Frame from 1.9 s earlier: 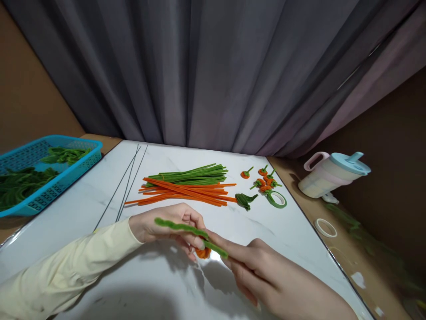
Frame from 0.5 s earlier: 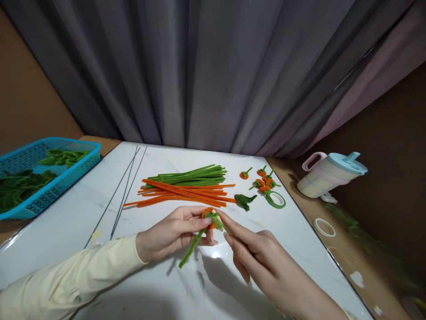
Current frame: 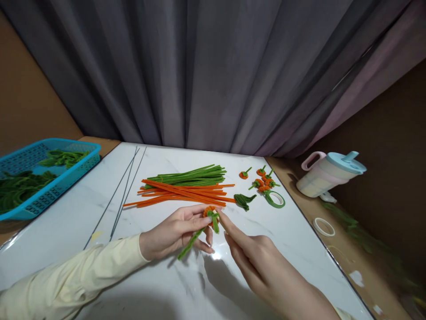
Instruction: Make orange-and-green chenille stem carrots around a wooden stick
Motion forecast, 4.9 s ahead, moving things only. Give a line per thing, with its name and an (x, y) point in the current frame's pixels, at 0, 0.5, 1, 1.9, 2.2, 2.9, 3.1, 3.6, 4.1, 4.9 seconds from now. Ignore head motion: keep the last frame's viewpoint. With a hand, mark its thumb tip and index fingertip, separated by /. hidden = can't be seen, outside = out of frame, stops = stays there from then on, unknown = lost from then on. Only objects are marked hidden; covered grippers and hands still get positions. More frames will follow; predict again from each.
orange-and-green chenille carrot: (210, 217) (211, 218) (209, 213) (213, 234) (213, 236) (213, 233) (213, 234) (213, 234) (214, 235) (214, 232)
wooden stick: (223, 227) (226, 222) (230, 217) hidden hidden (221, 219) stops
left hand: (213, 219)/(221, 219) (214, 219)/(223, 209) (207, 209)/(217, 203) (215, 230)/(210, 220) (216, 233)/(213, 227) (216, 228)/(211, 224) (217, 228)/(212, 225) (214, 226)/(212, 222) stops
right hand: (233, 245)/(217, 215) (231, 243)/(216, 212) (233, 224)/(223, 210) (224, 234)/(215, 230) (225, 230)/(219, 229) (223, 233)/(219, 222) (222, 228)/(221, 219) (231, 228)/(218, 227) (224, 233)/(220, 235) (227, 228)/(229, 236)

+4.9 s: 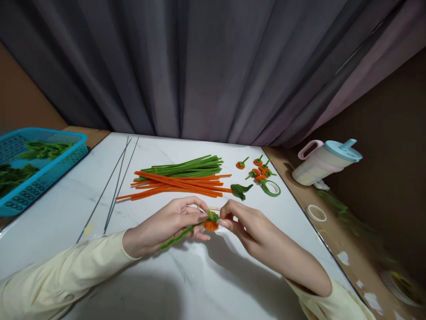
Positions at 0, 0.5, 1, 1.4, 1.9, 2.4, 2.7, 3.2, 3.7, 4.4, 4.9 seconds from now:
orange-and-green chenille carrot: (210, 222) (208, 215) (210, 213) (210, 218) (210, 224) (206, 241) (207, 207) (209, 210) (208, 208) (209, 212) (210, 212)
left hand: (212, 214)/(210, 214) (211, 212)/(202, 204) (208, 215)/(210, 214) (210, 224)/(216, 218) (212, 215)/(204, 229) (220, 229)/(203, 236) (202, 210)/(209, 214) (199, 220)/(213, 212) (202, 213)/(209, 217) (203, 220)/(214, 215) (200, 220)/(212, 213)
right hand: (223, 219)/(225, 227) (220, 213)/(220, 225) (215, 214)/(217, 226) (215, 216)/(219, 227) (227, 223)/(221, 232) (216, 258)/(218, 244) (232, 199)/(226, 207) (218, 210)/(214, 220) (221, 212)/(214, 220) (214, 214)/(214, 235) (214, 212)/(218, 231)

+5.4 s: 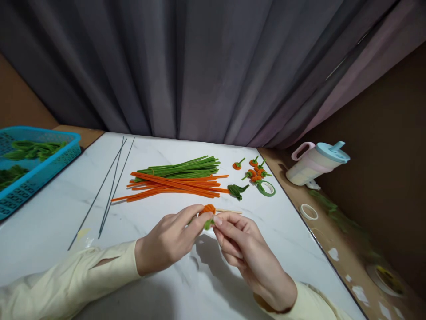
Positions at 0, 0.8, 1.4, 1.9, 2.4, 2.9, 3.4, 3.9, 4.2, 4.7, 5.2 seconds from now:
orange-and-green chenille carrot: (209, 214) (210, 215) (211, 222) (208, 221) (210, 225) (214, 225) (213, 227) (214, 230) (214, 227) (215, 237) (213, 234)
left hand: (198, 222)/(211, 215) (215, 215)/(215, 230) (217, 214)/(217, 227) (211, 211)/(214, 225) (213, 213)/(217, 226) (218, 220)/(222, 223) (218, 230)/(222, 224) (215, 238)/(224, 220) (212, 230)/(227, 221) (223, 248)/(220, 239) (224, 242)/(211, 235)
right hand: (214, 215)/(218, 229) (221, 215)/(223, 229) (229, 215)/(223, 218) (226, 235)/(218, 228) (228, 231)/(216, 217) (233, 235)/(220, 223) (240, 242)/(222, 229) (231, 224)/(227, 233) (229, 245)/(219, 242) (218, 232)/(222, 241) (218, 227)/(217, 228)

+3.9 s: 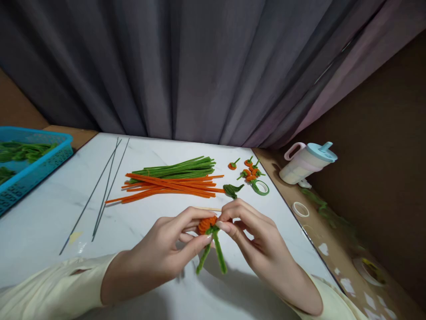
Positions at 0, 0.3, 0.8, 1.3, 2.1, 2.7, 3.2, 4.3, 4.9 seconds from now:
orange-and-green chenille carrot: (208, 228) (208, 225) (209, 235) (207, 232) (202, 222) (197, 217) (202, 220) (203, 225) (201, 227)
wooden stick: (214, 209) (214, 209) (214, 209) (214, 209) (213, 209) (222, 202) (239, 265) (246, 272) (247, 264)
left hand: (210, 236)/(218, 218) (207, 228)/(221, 219) (217, 245)/(215, 237) (218, 239)/(206, 233) (208, 225)/(204, 219) (198, 224)/(197, 219) (194, 229)/(207, 223) (200, 236)/(206, 235) (201, 238)/(205, 229)
right hand: (225, 221)/(221, 230) (223, 241)/(213, 239) (212, 230)/(216, 238) (213, 225)/(211, 226) (223, 216)/(222, 218) (232, 211)/(226, 212) (222, 238)/(203, 225) (216, 239)/(200, 237) (219, 239)/(200, 244)

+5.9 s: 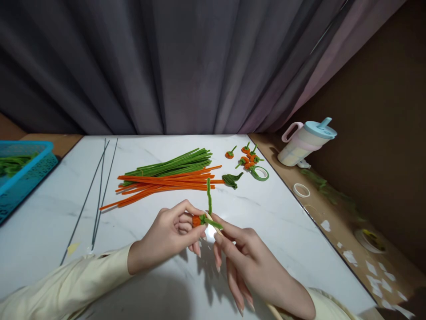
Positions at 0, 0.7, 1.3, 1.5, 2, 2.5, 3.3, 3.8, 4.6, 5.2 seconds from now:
orange-and-green chenille carrot: (200, 220) (201, 218) (201, 217) (201, 212) (200, 209) (196, 205) (198, 203) (198, 199) (190, 197) (193, 205)
wooden stick: (216, 227) (217, 228) hidden hidden hidden hidden hidden hidden (206, 199) (206, 210)
left hand: (207, 229)/(200, 222) (210, 226)/(207, 208) (210, 221)/(209, 210) (197, 205)/(203, 213) (200, 198)/(210, 213) (198, 198)/(202, 206) (201, 202)/(201, 209) (202, 202)/(199, 208) (188, 195)/(191, 201) (192, 204)/(197, 211)
right hand: (210, 235)/(197, 229) (219, 240)/(201, 224) (224, 241)/(204, 236) (225, 233)/(202, 208) (220, 221)/(206, 226) (225, 220)/(201, 218) (220, 212)/(206, 221) (221, 210)/(197, 202) (215, 199)/(213, 204) (214, 213)/(210, 214)

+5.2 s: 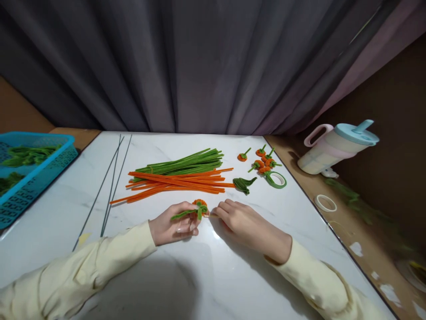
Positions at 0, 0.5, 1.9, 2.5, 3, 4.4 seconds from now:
orange-and-green chenille carrot: (200, 209) (200, 199) (206, 208) (208, 222) (209, 224) (202, 202)
wooden stick: (213, 214) (224, 208) (218, 215) (217, 221) (216, 226) (224, 203)
left hand: (199, 208)/(204, 216) (203, 202)/(211, 202) (208, 216)/(211, 209) (206, 230)/(222, 212) (208, 233)/(222, 212) (199, 195)/(210, 209)
right hand: (222, 219)/(218, 219) (231, 213)/(216, 202) (223, 213)/(219, 212) (216, 228)/(222, 238) (222, 234)/(219, 239) (227, 204)/(228, 206)

